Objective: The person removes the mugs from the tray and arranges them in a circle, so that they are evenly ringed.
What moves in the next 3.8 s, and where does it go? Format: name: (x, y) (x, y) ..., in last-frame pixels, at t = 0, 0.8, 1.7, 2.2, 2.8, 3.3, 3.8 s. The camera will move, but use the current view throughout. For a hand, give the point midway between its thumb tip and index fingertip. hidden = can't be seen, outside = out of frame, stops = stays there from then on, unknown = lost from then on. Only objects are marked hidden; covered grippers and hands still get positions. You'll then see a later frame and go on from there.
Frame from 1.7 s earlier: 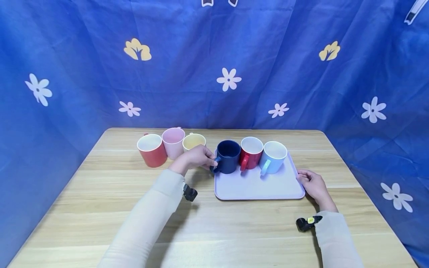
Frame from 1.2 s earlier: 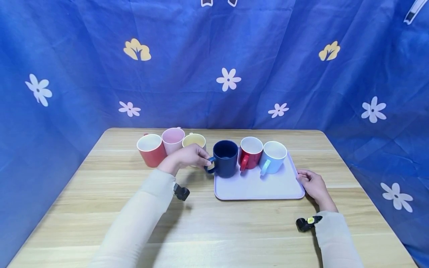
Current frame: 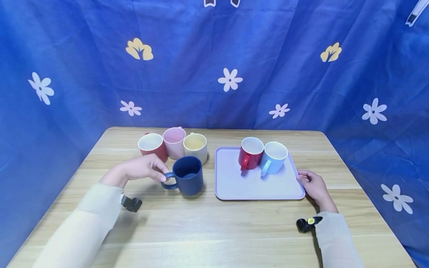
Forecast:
dark blue mug: (188, 176) (155, 176) (148, 171) stops
left hand: (155, 181) (121, 184) (114, 178) (113, 178) (110, 160) (116, 134) (144, 123)

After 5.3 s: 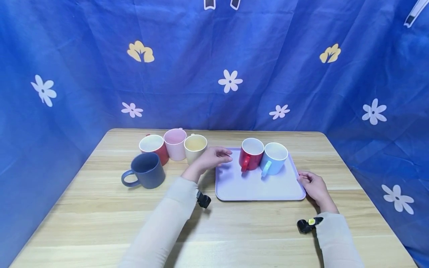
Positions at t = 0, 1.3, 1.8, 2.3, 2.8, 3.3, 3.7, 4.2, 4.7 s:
glossy red mug: (251, 154) (252, 154) (252, 154) (250, 161) (244, 170) (233, 174) (217, 179) (195, 185) (181, 186)
left hand: (221, 157) (237, 165) (236, 166) (229, 169) (218, 175) (204, 179) (187, 186) (165, 194) (151, 197)

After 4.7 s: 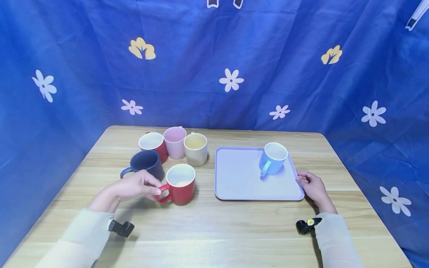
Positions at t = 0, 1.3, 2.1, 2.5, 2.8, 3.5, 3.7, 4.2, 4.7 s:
glossy red mug: (181, 185) (166, 180) stops
left hand: (151, 195) (135, 193) (124, 174) (131, 158) (141, 146) (185, 135) (198, 135) (228, 143) (246, 159)

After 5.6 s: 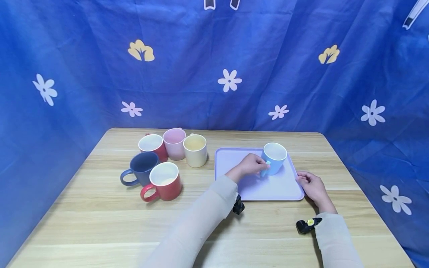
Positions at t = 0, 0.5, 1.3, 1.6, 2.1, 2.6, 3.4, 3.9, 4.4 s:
light blue mug: (273, 159) (273, 161) (269, 169) (266, 171) (247, 174) (229, 173) (207, 174) (195, 172) (192, 170)
left hand: (258, 168) (256, 171) (244, 176) (240, 178) (221, 182) (204, 184) (190, 191) (184, 188) (182, 186)

